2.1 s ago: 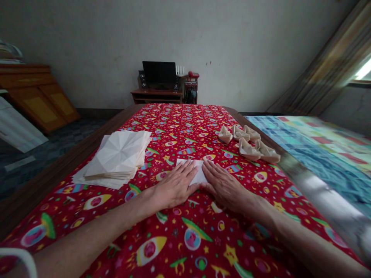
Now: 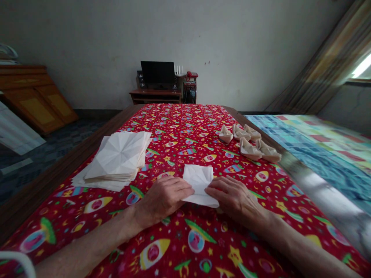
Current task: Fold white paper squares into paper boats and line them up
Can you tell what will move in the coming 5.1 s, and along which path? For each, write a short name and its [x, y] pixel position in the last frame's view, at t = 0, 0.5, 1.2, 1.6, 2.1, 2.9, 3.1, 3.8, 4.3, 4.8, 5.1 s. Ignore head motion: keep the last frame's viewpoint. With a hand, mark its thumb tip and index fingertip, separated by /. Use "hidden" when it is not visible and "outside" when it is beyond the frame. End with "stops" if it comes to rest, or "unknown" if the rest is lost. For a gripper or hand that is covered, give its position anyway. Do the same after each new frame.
white folded paper: [198, 184] [200, 176] stops
left hand: [188, 196]/[195, 194] [187, 182]/[187, 185] [189, 176]/[182, 184] [188, 176]/[182, 183] [187, 177]/[183, 177] [202, 200]/[207, 183] [202, 200]/[206, 181] [191, 193]/[199, 182] [182, 196]/[189, 188] [192, 199]/[199, 189] [185, 180]/[190, 174]
right hand: [215, 196]/[206, 195] [213, 187]/[212, 193] [210, 179]/[215, 188] [211, 178]/[218, 186] [210, 178]/[217, 188] [212, 184]/[210, 184] [199, 209]/[196, 181] [206, 207]/[204, 180] [213, 211]/[207, 188] [215, 199]/[207, 189] [218, 186]/[217, 184]

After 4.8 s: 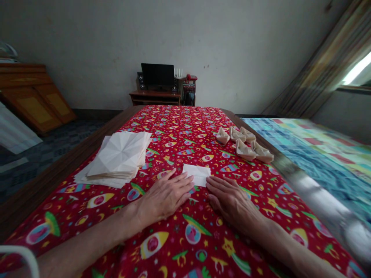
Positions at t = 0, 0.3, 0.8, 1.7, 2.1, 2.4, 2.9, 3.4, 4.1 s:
left hand: [189, 195]/[196, 187] [183, 178]/[188, 172] [184, 172]/[194, 160] [192, 194]/[196, 192] [195, 189]/[192, 195] [191, 182]/[186, 187] [191, 182]/[186, 186] [197, 189]/[203, 187] [195, 193]/[206, 188]
right hand: [211, 196]/[204, 187] [214, 184]/[213, 183] [207, 182]/[209, 187] [209, 192]/[207, 195] [210, 191]/[209, 194] [208, 186]/[210, 188] [209, 188]/[207, 191] [212, 199]/[205, 195] [211, 198]/[209, 197]

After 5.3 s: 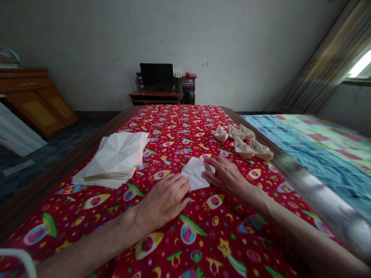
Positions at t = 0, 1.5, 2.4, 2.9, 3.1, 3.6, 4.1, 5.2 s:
white folded paper: [196, 173] [196, 181] [193, 177] [194, 177] [194, 176] [194, 174] [198, 179] [200, 179]
left hand: [188, 197]/[189, 195] [178, 195]/[193, 189] [183, 199]/[198, 191] [180, 201]/[197, 190] [181, 201]/[198, 190] [183, 204]/[195, 194] [180, 201]/[197, 190] [198, 184]/[195, 184]
right hand: [207, 173]/[206, 159] [205, 205]/[202, 207] [200, 182]/[207, 187] [202, 180]/[207, 186] [203, 181]/[207, 186] [202, 197]/[192, 190] [217, 214]/[208, 193] [210, 185]/[218, 186]

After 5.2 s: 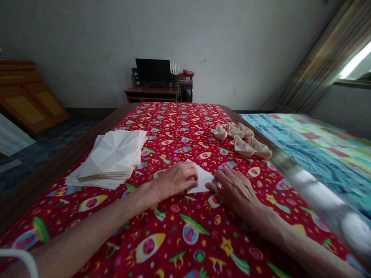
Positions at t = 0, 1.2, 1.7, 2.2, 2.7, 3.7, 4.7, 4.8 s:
white folded paper: [201, 178] [197, 179] [197, 178] [198, 176] [198, 179] [198, 177] [194, 171] [193, 170]
left hand: [198, 183]/[196, 183] [194, 171]/[193, 169] [183, 171]/[193, 174] [201, 198]/[209, 182] [185, 178]/[191, 172] [190, 173]/[195, 165] [182, 178]/[183, 180] [182, 175]/[180, 179]
right hand: [211, 184]/[218, 185] [213, 183]/[217, 188] [215, 195]/[207, 189] [215, 196]/[209, 191] [215, 197]/[215, 197] [212, 186]/[219, 187] [209, 182]/[207, 186] [210, 178]/[208, 184]

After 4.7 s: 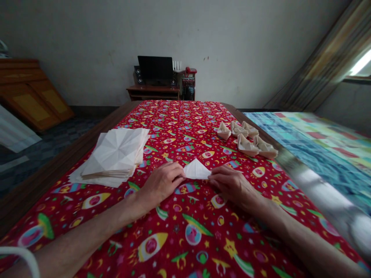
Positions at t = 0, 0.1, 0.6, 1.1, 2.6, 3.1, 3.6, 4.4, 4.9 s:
white folded paper: [197, 171] [196, 170] [196, 169] [196, 170] [196, 170] [190, 169] [190, 163] [198, 164] [196, 170]
left hand: [185, 177]/[185, 179] [184, 174]/[183, 178] [183, 168]/[178, 172] [180, 169]/[178, 166] [185, 193]/[190, 176] [177, 175]/[182, 170] [179, 171]/[174, 153] [192, 166]/[197, 160] [191, 163]/[196, 159]
right hand: [213, 181]/[210, 186] [213, 178]/[211, 184] [213, 173]/[216, 179] [211, 171]/[218, 179] [213, 197]/[205, 179] [197, 176]/[200, 178] [202, 171]/[203, 174] [207, 163]/[205, 165] [206, 168]/[204, 170]

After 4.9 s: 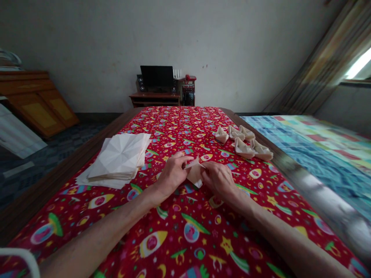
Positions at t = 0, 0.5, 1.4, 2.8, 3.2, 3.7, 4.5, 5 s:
left hand: [190, 166]/[195, 161] [188, 175]/[196, 170] [189, 179]/[195, 177] [190, 178]/[195, 175] [188, 179]/[191, 172] [190, 186]/[191, 178] [180, 182]/[188, 177] [188, 183]/[189, 180]
right hand: [204, 170]/[202, 173] [204, 174]/[200, 175] [202, 176]/[200, 178] [199, 185]/[198, 190] [202, 188]/[200, 190] [200, 184]/[194, 184] [200, 184]/[198, 189] [201, 179]/[199, 183]

